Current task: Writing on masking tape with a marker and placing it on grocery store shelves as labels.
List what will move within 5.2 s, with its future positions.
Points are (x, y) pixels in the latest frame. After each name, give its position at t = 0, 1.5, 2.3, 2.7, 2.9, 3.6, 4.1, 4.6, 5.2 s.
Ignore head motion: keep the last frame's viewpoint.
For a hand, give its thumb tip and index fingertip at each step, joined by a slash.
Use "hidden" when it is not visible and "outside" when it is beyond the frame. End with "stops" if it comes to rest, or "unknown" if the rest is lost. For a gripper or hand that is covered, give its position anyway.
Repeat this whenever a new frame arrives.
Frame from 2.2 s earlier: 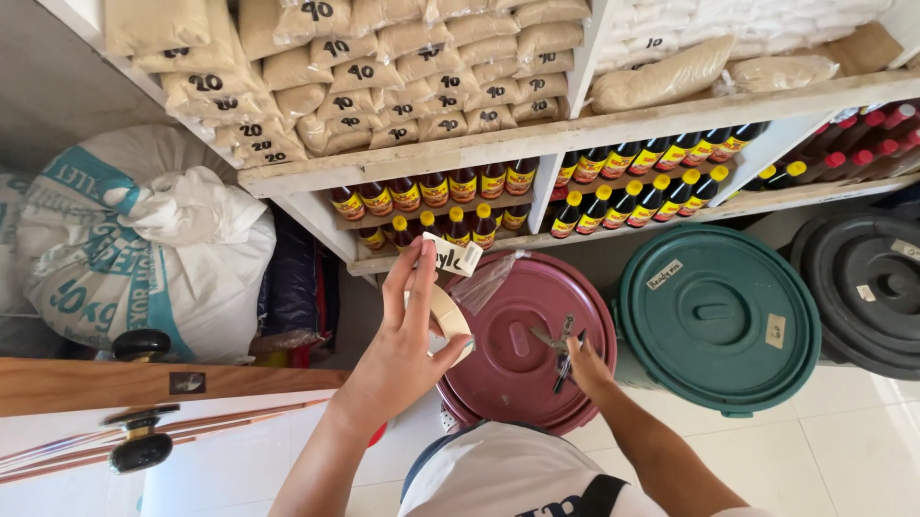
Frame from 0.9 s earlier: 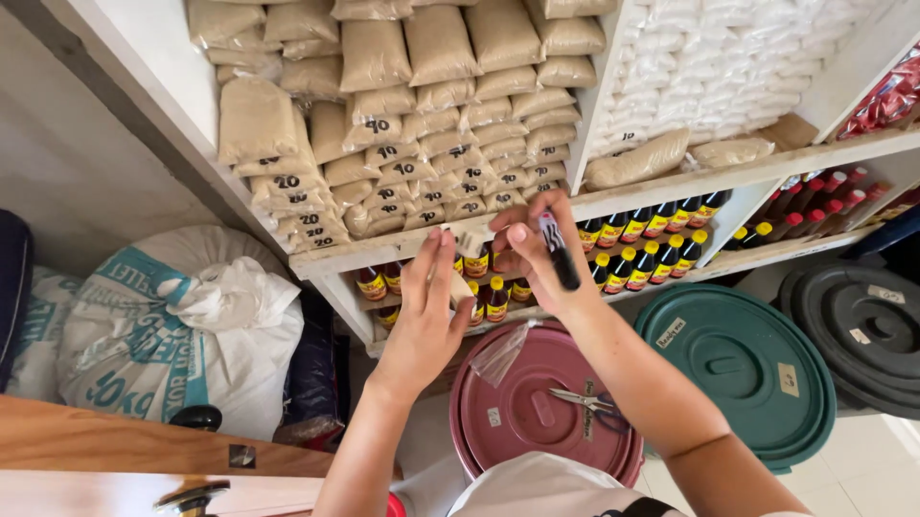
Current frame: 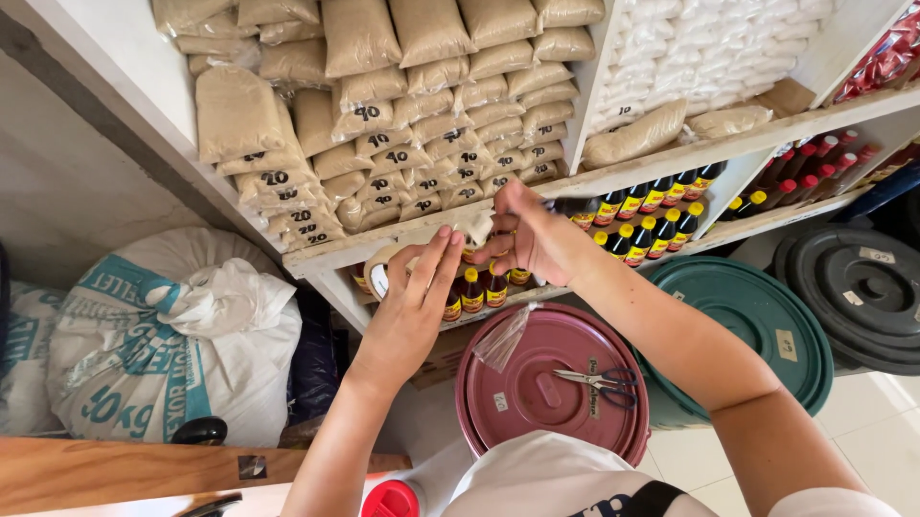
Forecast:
masking tape roll: (387, 273) (392, 148) (308, 108) (295, 104) (296, 110) (307, 117) (306, 115) (302, 118) (303, 125)
black marker: (566, 205) outside outside outside outside outside outside outside outside
"Payless 11" tape label: (477, 227) outside outside outside outside outside outside outside outside
left hand: (429, 300)/(454, 239) (412, 127)/outside (372, 72)/outside (347, 59)/outside (346, 58)/outside (352, 58)/outside (362, 69)/outside (358, 60)/outside (356, 59)/outside
right hand: (510, 195)/(501, 208) outside outside outside outside outside outside outside outside

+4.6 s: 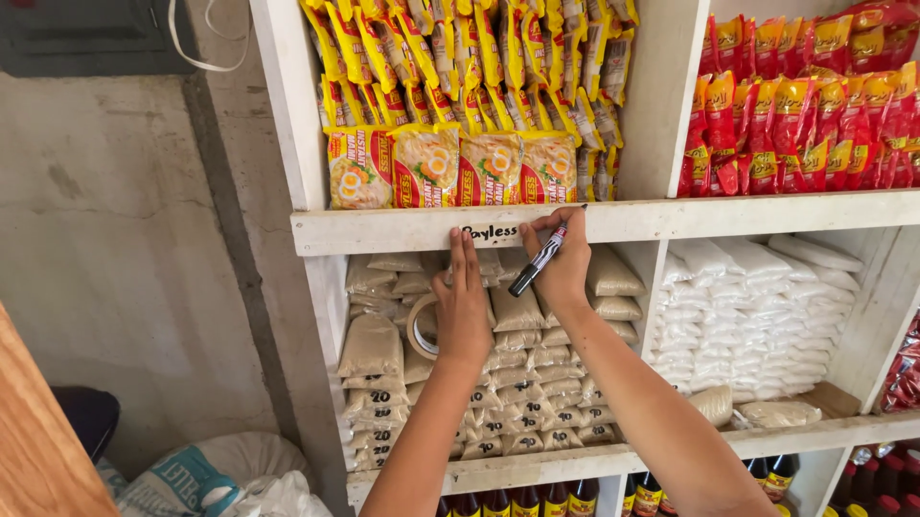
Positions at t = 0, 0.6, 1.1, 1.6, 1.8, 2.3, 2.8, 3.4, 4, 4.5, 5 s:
masking tape roll: (428, 326) (426, 331) (427, 330) (427, 328) (430, 321) (431, 325) (480, 349) (585, 461) outside outside outside
black marker: (543, 254) (557, 254) (547, 259) (551, 255) (549, 255) (559, 263) (590, 324) outside outside outside outside
"Payless 11" tape label: (493, 231) (499, 239) (501, 239) (503, 233) (506, 231) (510, 233) (514, 227) (514, 227) hidden hidden hidden
left hand: (469, 299)/(464, 235) (467, 298)/(470, 241) (468, 298)/(472, 242) (469, 303)/(498, 239) (477, 289)/(508, 233) (463, 297)/(476, 228) (496, 342)/(434, 280) (609, 510)/(543, 423) outside outside outside
right hand: (523, 225)/(551, 222) (530, 233)/(559, 225) (529, 233)/(559, 231) (532, 235)/(562, 226) (515, 232)/(573, 203) (546, 227)/(570, 226) (555, 285)/(584, 269) (613, 489)/(633, 464) outside outside/(818, 512) outside

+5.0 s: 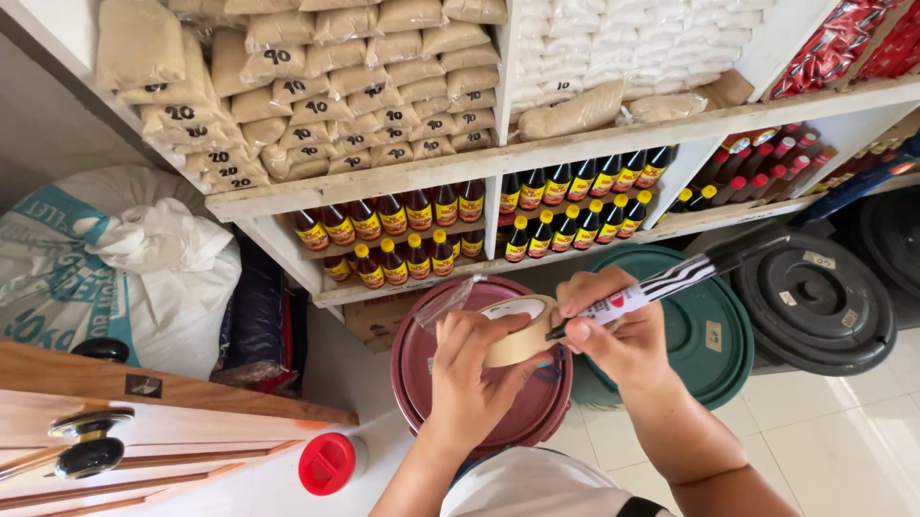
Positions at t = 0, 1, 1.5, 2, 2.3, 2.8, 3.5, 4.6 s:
masking tape roll: (519, 329) (506, 314) (557, 282) stops
black marker: (664, 284) (645, 318) (695, 253) (692, 237) (686, 241) (702, 236) (689, 249) (697, 245)
left hand: (545, 358)/(521, 322) (538, 344)/(516, 306) (589, 304)/(566, 272) (596, 293)/(568, 263) (588, 291)/(564, 262) (596, 300)/(565, 264) (582, 299)/(556, 267) (590, 304)/(558, 271)
right hand: (586, 328)/(585, 313) (539, 307)/(567, 316) (585, 265)/(616, 271) (585, 257)/(615, 260) (577, 260)/(610, 261) (594, 254)/(625, 259) (576, 264)/(610, 268) (586, 259)/(617, 265)

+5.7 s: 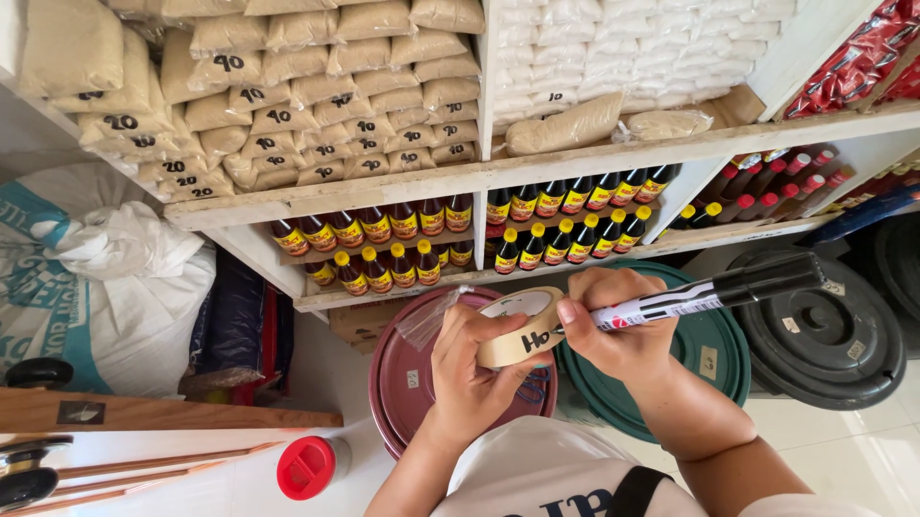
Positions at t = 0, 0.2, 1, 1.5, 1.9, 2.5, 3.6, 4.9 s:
black marker: (687, 299) (682, 304) (687, 309) (693, 318) (698, 313) (695, 332) (701, 330) (692, 323)
left hand: (551, 358)/(518, 321) (550, 357)/(514, 318) (549, 361)/(515, 323) (535, 357)/(506, 325) (528, 364)/(504, 331) (528, 371)/(501, 335) (519, 376)/(489, 341) (509, 377)/(488, 346)
right hand: (562, 304)/(594, 311) (559, 306)/(591, 316) (561, 304)/(593, 313) (562, 313)/(597, 321) (567, 312)/(596, 320) (559, 322)/(593, 334) (556, 319)/(586, 325) (554, 321)/(587, 328)

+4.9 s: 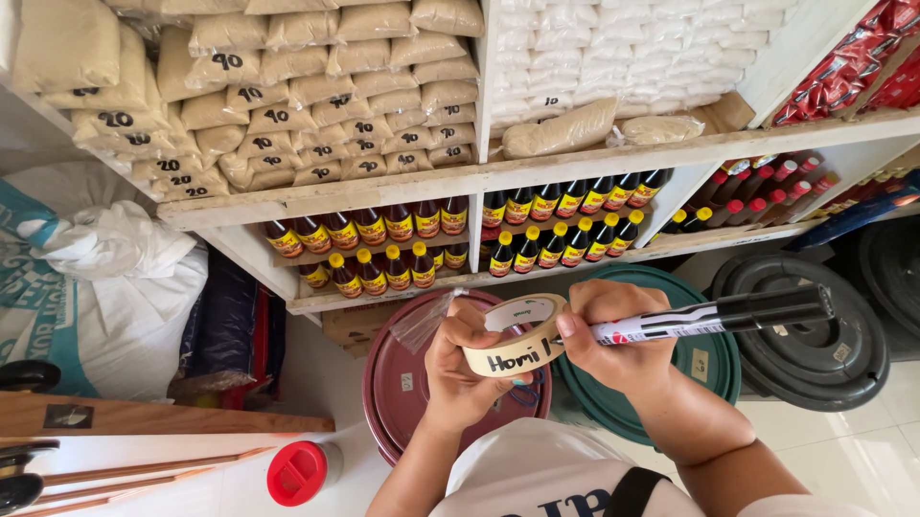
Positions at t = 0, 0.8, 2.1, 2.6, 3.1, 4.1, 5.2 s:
masking tape roll: (515, 333) (513, 332) (476, 297) (448, 289) (446, 287) (451, 285) (519, 301)
black marker: (696, 319) (694, 330) (589, 347) (562, 359) (531, 348) (540, 347) (625, 312)
left hand: (515, 375)/(492, 345) (515, 372)/(490, 341) (504, 316)/(483, 279) (483, 312)/(479, 279) (493, 312)/(484, 279) (483, 312)/(479, 282) (455, 350)/(482, 288)
right hand: (560, 318)/(592, 325) (563, 314)/(595, 325) (525, 312)/(538, 288) (510, 304)/(525, 293) (506, 316)/(518, 291) (509, 305)/(528, 288) (563, 326)/(578, 281)

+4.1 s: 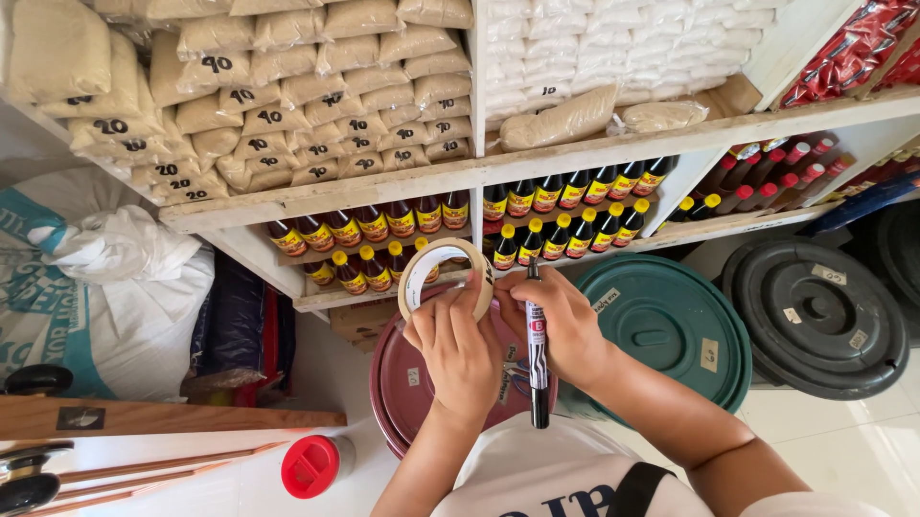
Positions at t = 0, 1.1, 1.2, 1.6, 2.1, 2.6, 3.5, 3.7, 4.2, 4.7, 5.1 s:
masking tape roll: (446, 283) (515, 298) (512, 284) (510, 275) (504, 283) (505, 286) (517, 267) (534, 265) (581, 266) (606, 279) (599, 290)
black marker: (536, 346) (625, 308) (619, 309) (605, 332) (581, 347) (584, 351) (569, 344) (596, 331) (626, 328) (641, 329) (631, 341)
left hand: (480, 309)/(474, 280) (449, 351)/(477, 287) (458, 315)/(447, 264) (464, 294)/(461, 285) (451, 289)/(450, 282) (453, 302)/(453, 297) (465, 310)/(465, 303) (474, 294)/(462, 287) (509, 271)/(485, 261) (518, 292)/(540, 274) (568, 298)/(535, 256)
right hand: (505, 303)/(523, 286) (561, 322)/(576, 277) (552, 319)/(573, 274) (551, 309)/(568, 282) (538, 322)/(544, 304) (538, 328)/(542, 307) (531, 304)/(542, 282) (543, 300)/(563, 275) (580, 297)/(599, 279) (586, 299)/(616, 280) (574, 311)/(607, 286)

